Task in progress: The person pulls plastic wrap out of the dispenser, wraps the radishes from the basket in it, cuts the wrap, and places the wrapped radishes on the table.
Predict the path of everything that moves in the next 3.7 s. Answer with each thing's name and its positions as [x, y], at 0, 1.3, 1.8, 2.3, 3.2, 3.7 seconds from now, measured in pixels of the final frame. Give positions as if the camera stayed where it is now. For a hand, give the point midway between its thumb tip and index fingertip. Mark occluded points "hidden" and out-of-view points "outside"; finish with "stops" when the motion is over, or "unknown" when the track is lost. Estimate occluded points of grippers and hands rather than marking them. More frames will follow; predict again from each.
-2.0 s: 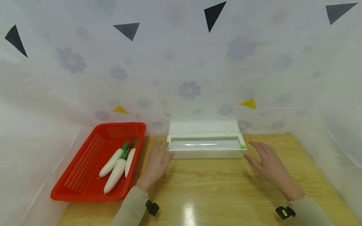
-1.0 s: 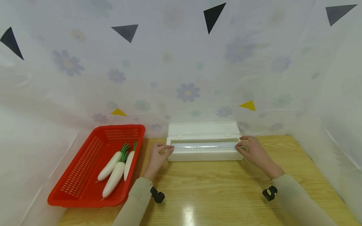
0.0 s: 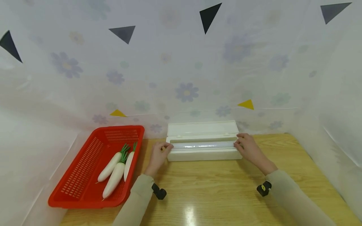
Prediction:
clear plastic wrap sheet: [203, 147] [204, 142] [205, 143] [205, 140] [205, 135] [206, 131]
left hand: [174, 147] [176, 142] [176, 143] [174, 139] [172, 127] [170, 119]
right hand: [236, 146] [234, 137] [235, 142] [237, 134] [241, 123] [244, 116]

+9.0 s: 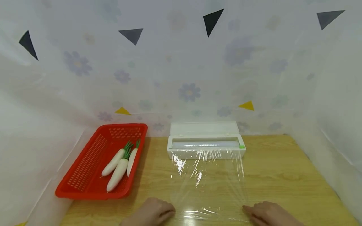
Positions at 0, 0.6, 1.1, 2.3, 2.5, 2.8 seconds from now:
left hand: [176, 215] [175, 216] [169, 207] [123, 141] [121, 148] unknown

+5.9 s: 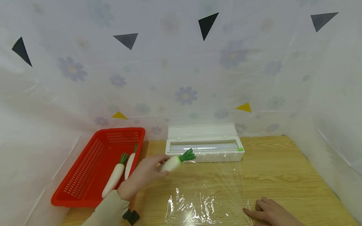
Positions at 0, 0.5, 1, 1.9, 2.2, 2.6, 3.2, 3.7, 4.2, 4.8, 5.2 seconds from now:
white radish with green top: [169, 166] [196, 191] [208, 203] [210, 208] [210, 205] [210, 209] [210, 210] [209, 202] [209, 199] [208, 196] [208, 196]
left hand: [171, 167] [199, 193] [211, 205] [214, 209] [213, 202] [210, 198] [212, 210] [210, 202] [208, 198] [205, 196] [205, 195]

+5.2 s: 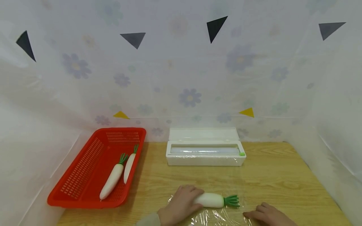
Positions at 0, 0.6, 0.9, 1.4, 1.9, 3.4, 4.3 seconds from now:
clear plastic wrap sheet: [208, 190] [208, 190] [207, 191] [208, 191] [208, 191] [208, 181] [208, 181]
left hand: [205, 200] [203, 197] [195, 204] [186, 224] [186, 224] [178, 190] [175, 194]
right hand: [249, 223] outside outside outside outside [243, 196] [245, 197]

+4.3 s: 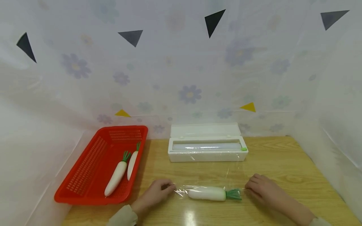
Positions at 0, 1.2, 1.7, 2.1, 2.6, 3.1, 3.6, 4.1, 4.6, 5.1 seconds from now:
white radish with green top: [210, 193] [210, 193] [211, 192] [210, 189] [209, 186] [209, 184] [208, 180] [208, 177] [207, 174] [207, 172]
clear plastic wrap sheet: [210, 177] [210, 177] [210, 176] [209, 175] [208, 172] [208, 171] [208, 169] [208, 167] [207, 166] [207, 164]
left hand: [178, 190] [200, 192] [206, 194] [204, 190] [203, 186] [203, 183] [201, 180] [200, 176] [198, 173] [197, 170]
right hand: [247, 192] [228, 194] [225, 196] [223, 190] [221, 185] [220, 186] [221, 180] [221, 176] stops

